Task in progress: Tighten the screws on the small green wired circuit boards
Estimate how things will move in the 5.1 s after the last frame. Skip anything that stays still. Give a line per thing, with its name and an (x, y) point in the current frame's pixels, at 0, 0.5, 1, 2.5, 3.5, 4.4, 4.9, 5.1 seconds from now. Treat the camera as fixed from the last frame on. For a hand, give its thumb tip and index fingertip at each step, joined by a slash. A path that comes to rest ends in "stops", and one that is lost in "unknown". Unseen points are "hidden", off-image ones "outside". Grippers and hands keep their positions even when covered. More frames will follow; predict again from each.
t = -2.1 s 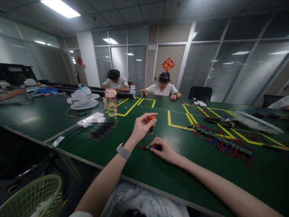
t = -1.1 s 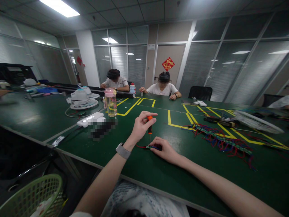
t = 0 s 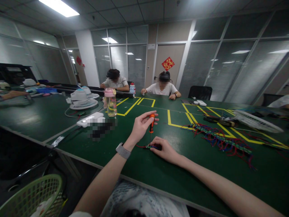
left hand: (154, 118)/(157, 112) (156, 120)/(157, 113) (155, 119)/(157, 114) (154, 118)/(159, 114) (155, 119)/(158, 114) (157, 121)/(158, 117) stops

